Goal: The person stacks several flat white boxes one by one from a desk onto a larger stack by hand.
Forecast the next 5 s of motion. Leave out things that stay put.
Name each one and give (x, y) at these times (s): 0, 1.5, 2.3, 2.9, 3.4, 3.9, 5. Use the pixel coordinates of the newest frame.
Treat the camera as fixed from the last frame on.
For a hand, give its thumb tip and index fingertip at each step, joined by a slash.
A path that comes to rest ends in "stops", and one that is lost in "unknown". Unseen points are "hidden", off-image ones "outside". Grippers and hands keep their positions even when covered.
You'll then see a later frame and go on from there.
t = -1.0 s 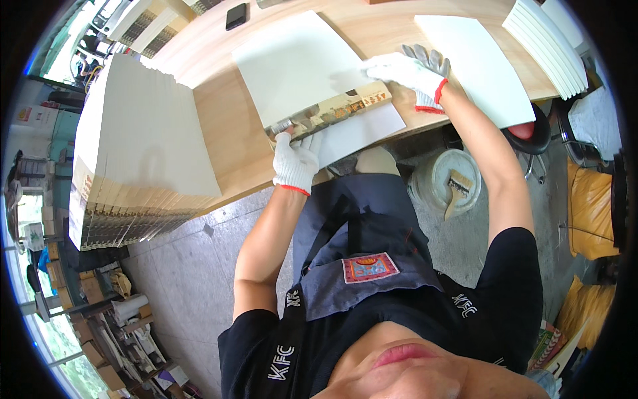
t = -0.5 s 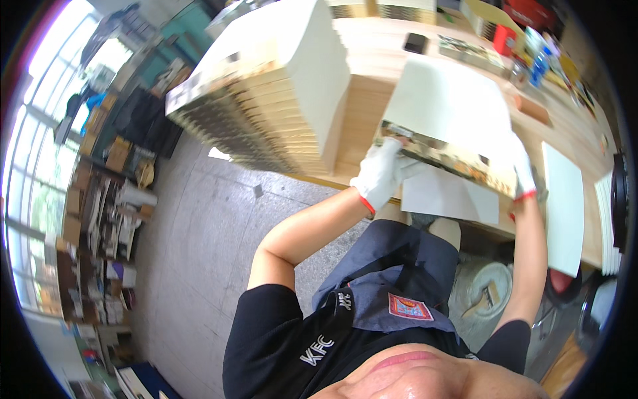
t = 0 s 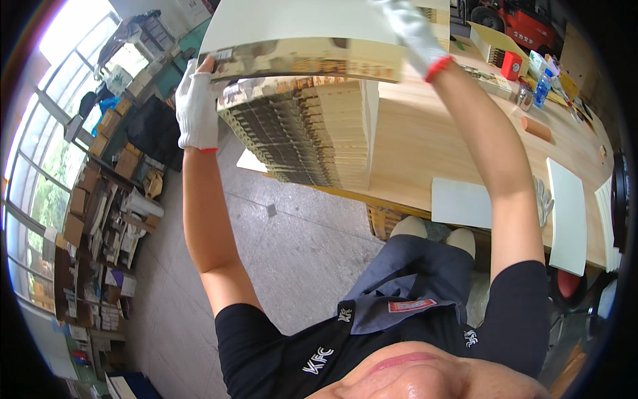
flat white box with printed spine: (568, 214) (568, 214) (566, 234) (471, 170) (469, 169) stops
left hand: (211, 74)/(214, 66) (529, 235)/(533, 228) (549, 200)/(547, 202) (427, 167)/(425, 160) (424, 211)/(417, 186) (422, 213)/(416, 186) (421, 214)/(416, 191)
right hand: (376, 11)/(370, 8) (506, 304)/(513, 300) (568, 274)/(563, 266) (506, 186)/(502, 183) (496, 213)/(510, 193) (490, 217)/(508, 192) (487, 216)/(505, 192)

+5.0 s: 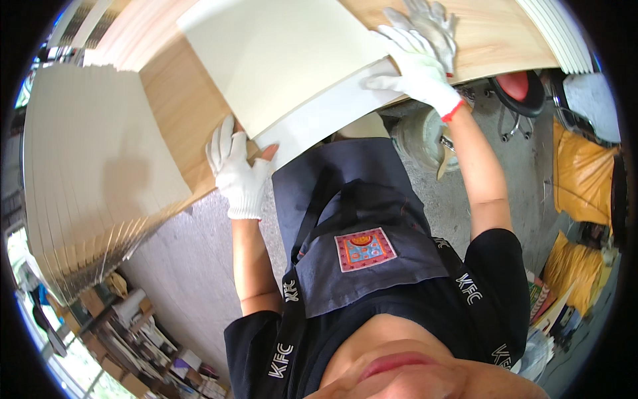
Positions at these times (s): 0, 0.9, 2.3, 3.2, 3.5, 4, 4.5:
left hand: (273, 149)/(245, 132) (249, 133)/(218, 119) (267, 152)/(243, 136) (271, 153)/(273, 150) (267, 148)/(262, 142) (247, 124)/(245, 124) (258, 107)/(248, 110)
right hand: (365, 83)/(373, 36) (376, 77)/(372, 30) (373, 84)/(376, 33) (388, 52)/(390, 24) (363, 63)/(362, 43) (352, 74)/(359, 56) (351, 59)/(356, 57)

